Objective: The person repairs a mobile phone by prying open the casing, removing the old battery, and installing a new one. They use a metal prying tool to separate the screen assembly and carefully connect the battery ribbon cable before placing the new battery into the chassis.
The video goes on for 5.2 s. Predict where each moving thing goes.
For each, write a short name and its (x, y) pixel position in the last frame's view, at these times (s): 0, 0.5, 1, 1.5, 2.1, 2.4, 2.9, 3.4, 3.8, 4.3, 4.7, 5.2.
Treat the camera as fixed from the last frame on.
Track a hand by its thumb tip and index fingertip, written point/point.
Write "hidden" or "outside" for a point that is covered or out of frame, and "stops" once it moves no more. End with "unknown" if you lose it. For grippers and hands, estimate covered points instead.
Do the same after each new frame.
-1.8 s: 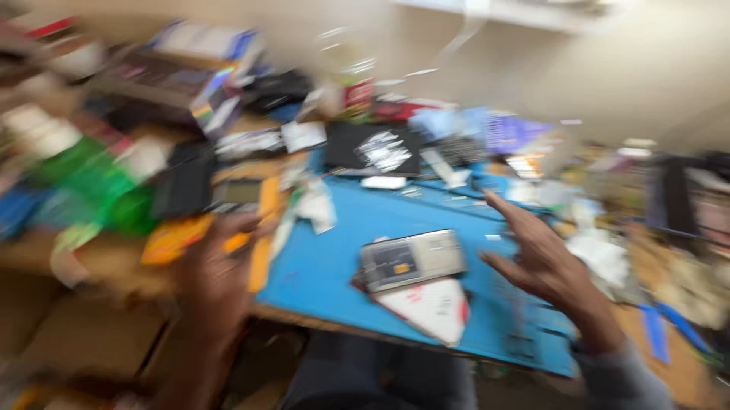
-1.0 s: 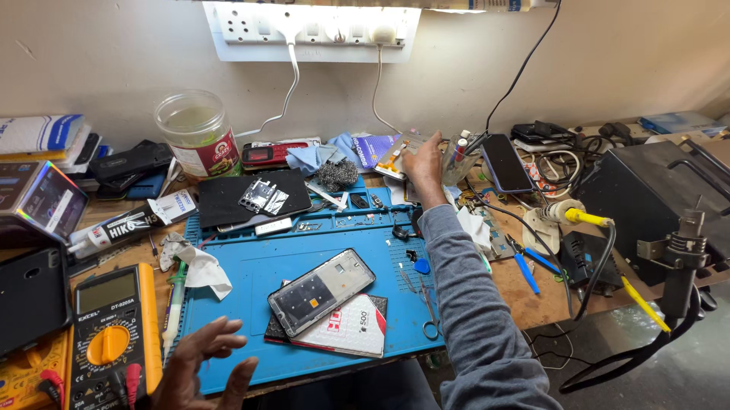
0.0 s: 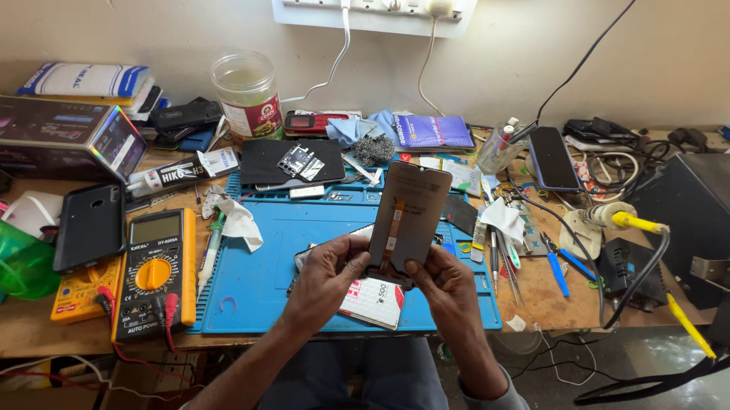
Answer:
replacement phone screen with orange ribbon cable: (407, 222) (417, 216) (401, 227) (405, 246) (375, 277) (362, 292) (385, 266) (449, 245) (459, 245) (499, 250) (494, 240) (439, 229)
opened phone chassis: (342, 247) (342, 247) (342, 247) (342, 247) (342, 247) (342, 247) (342, 247) (342, 247) (345, 246) (369, 235) (352, 226) (309, 239)
left hand: (370, 255)/(382, 245) (385, 288)/(387, 283) (372, 263)/(373, 234) (376, 270)/(385, 262) (347, 208)/(357, 232) (372, 217)/(372, 220) (377, 253)/(379, 231) (324, 303)/(290, 229) (320, 290)/(296, 226) (325, 278)/(302, 204) (316, 259)/(292, 190) (282, 257)/(275, 190)
right hand: (410, 267)/(405, 245) (417, 259)/(414, 248) (400, 277)/(401, 257) (456, 229)/(461, 209) (388, 309)/(390, 276) (381, 322)/(380, 284) (425, 291)/(389, 268) (483, 289)/(454, 246) (405, 292)/(445, 233) (427, 290)/(470, 229) (430, 284)/(449, 229) (423, 294)/(454, 216)

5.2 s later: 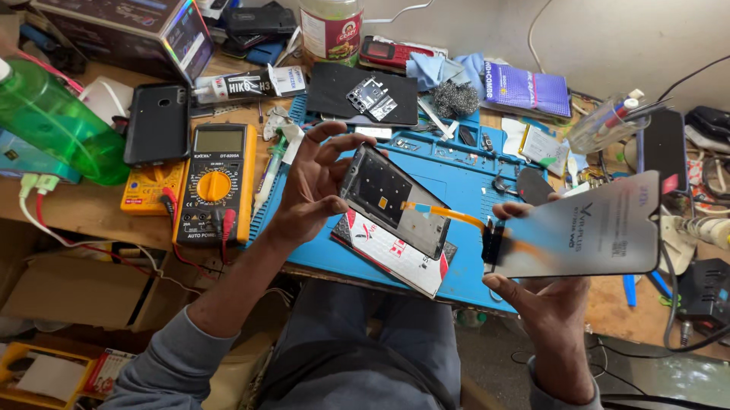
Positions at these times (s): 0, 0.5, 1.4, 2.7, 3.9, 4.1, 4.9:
replacement phone screen with orange ribbon cable: (574, 231) (614, 220) (405, 235) (405, 235) (405, 222) (412, 217) (497, 177)
opened phone chassis: (395, 202) (383, 192) (343, 185) (447, 182) (340, 193) (337, 191) (336, 188)
left hand: (342, 205)/(343, 123) (324, 180)/(327, 111) (284, 155)/(284, 106) (424, 225)/(421, 218) (308, 187)/(340, 184) (303, 190)/(332, 183) (306, 193)/(328, 182)
right hand: (485, 281)/(548, 202) (564, 277)/(570, 209) (455, 211)/(463, 189) (427, 251)/(454, 171) (424, 272)/(442, 214) (429, 267)/(451, 204) (519, 207)/(509, 199)

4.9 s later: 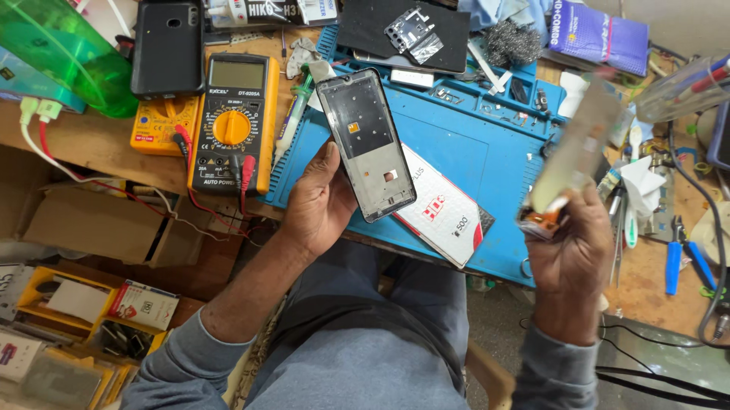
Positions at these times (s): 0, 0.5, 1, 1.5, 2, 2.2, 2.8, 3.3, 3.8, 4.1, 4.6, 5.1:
replacement phone screen with orange ribbon cable: (574, 154) (613, 175) (526, 175) (517, 167) (505, 165) (493, 164) (464, 140) (446, 145) (435, 150) (431, 151) (422, 154) (418, 147)
opened phone chassis: (365, 143) (390, 144) (393, 146) (394, 144) (403, 143) (407, 149) stops
left hand: (328, 146)/(355, 134) (362, 156)/(376, 131) (374, 167)/(382, 135) (379, 167)/(383, 127) (389, 169)/(389, 125) (398, 175)/(395, 131) (405, 178)/(403, 132) (404, 179)/(405, 131) (403, 178)/(405, 134) (405, 179)/(405, 133) (409, 184)/(409, 138) (408, 184)/(415, 139)
right hand: (579, 188)/(566, 176) (641, 216)/(594, 153) (487, 235)/(533, 163) (481, 234)/(530, 165) (473, 228)/(530, 150) (461, 216)/(516, 139) (431, 209)/(476, 140) (424, 210)/(462, 141) (417, 208)/(455, 141) (414, 208)/(451, 143) (409, 210)/(444, 146) (407, 210)/(440, 144)

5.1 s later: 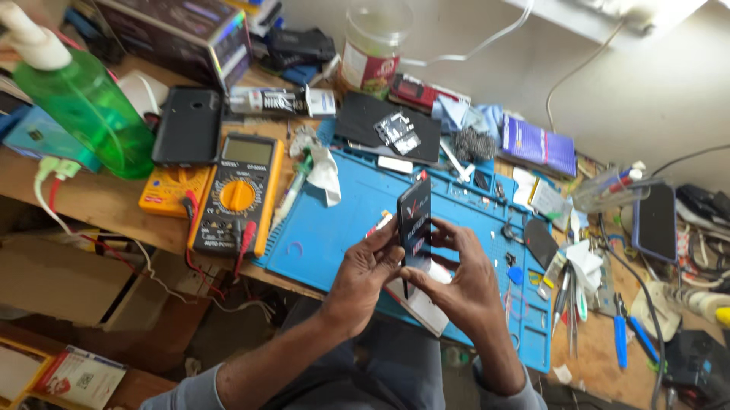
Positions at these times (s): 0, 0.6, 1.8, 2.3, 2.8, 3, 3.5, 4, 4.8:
replacement phone screen with orange ribbon cable: (416, 222) (410, 236) hidden hidden hidden hidden hidden hidden hidden
opened phone chassis: (403, 224) (409, 239) (412, 269) (411, 264) (413, 263) (413, 241) (414, 238) (403, 234) (404, 235)
flat white and red screen box: hidden hidden (400, 287) (397, 285) (398, 284) (403, 262) stops
left hand: (401, 252)/(407, 214) (396, 230)/(409, 212) (378, 277)/(402, 220) (373, 264)/(392, 221) (374, 270)/(397, 212) (380, 259)/(392, 199) (391, 227)/(404, 210) (382, 226)/(389, 218) (386, 233)/(394, 221)
right hand: (399, 275)/(428, 220) (424, 249)/(436, 224) (445, 306)/(463, 267) (431, 312)/(457, 262) (437, 323)/(485, 265) (450, 280)/(481, 232) (435, 236)/(436, 221) (414, 245)/(415, 240) (434, 243)/(431, 236)

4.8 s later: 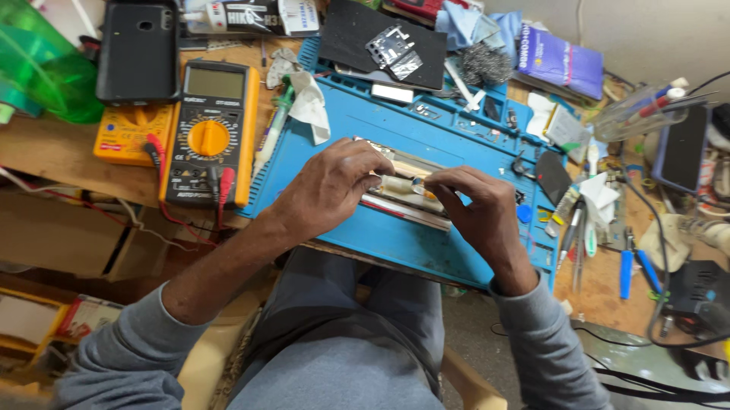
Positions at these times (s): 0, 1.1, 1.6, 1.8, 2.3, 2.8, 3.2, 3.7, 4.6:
opened phone chassis: (399, 182) (416, 189) (425, 188) (420, 186) (421, 189) (404, 193) (418, 195) stops
left hand: (378, 181)/(386, 167) (435, 194)/(428, 186) (441, 191)/(441, 184) (449, 196)/(447, 188) (456, 189)/(461, 182) (466, 183)/(465, 181) (467, 187)/(474, 165) (472, 184)/(481, 160) (473, 188)/(484, 177)
right hand: (433, 189)/(429, 182) (538, 190)/(541, 176) (504, 224)/(515, 228) (508, 223)/(520, 232) (506, 223)/(517, 232) (506, 209)/(518, 214) (500, 198)/(504, 185) (492, 191)/(491, 181) (487, 190)/(485, 182)

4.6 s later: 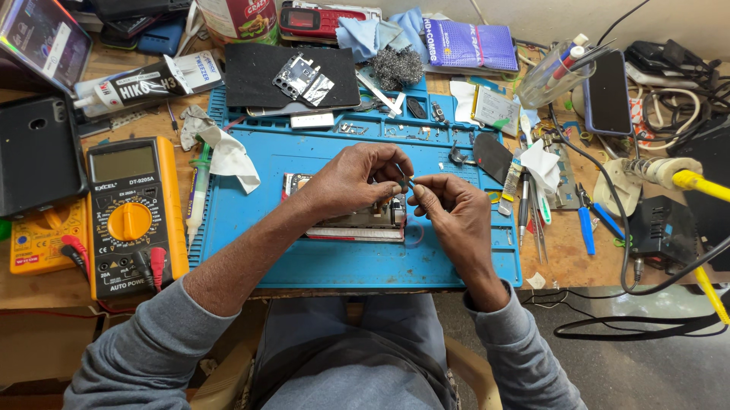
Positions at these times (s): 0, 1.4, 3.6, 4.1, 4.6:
opened phone chassis: (354, 212) (352, 213) (341, 203) (340, 211) (340, 211)
left hand: (401, 192)/(409, 178) (393, 197)/(414, 179) (382, 192)/(402, 155) (378, 175)/(397, 144) (349, 178)/(350, 161)
right hand: (416, 189)/(414, 181) (411, 193)/(409, 183) outside (385, 220)/(388, 198) (360, 204)/(370, 194)

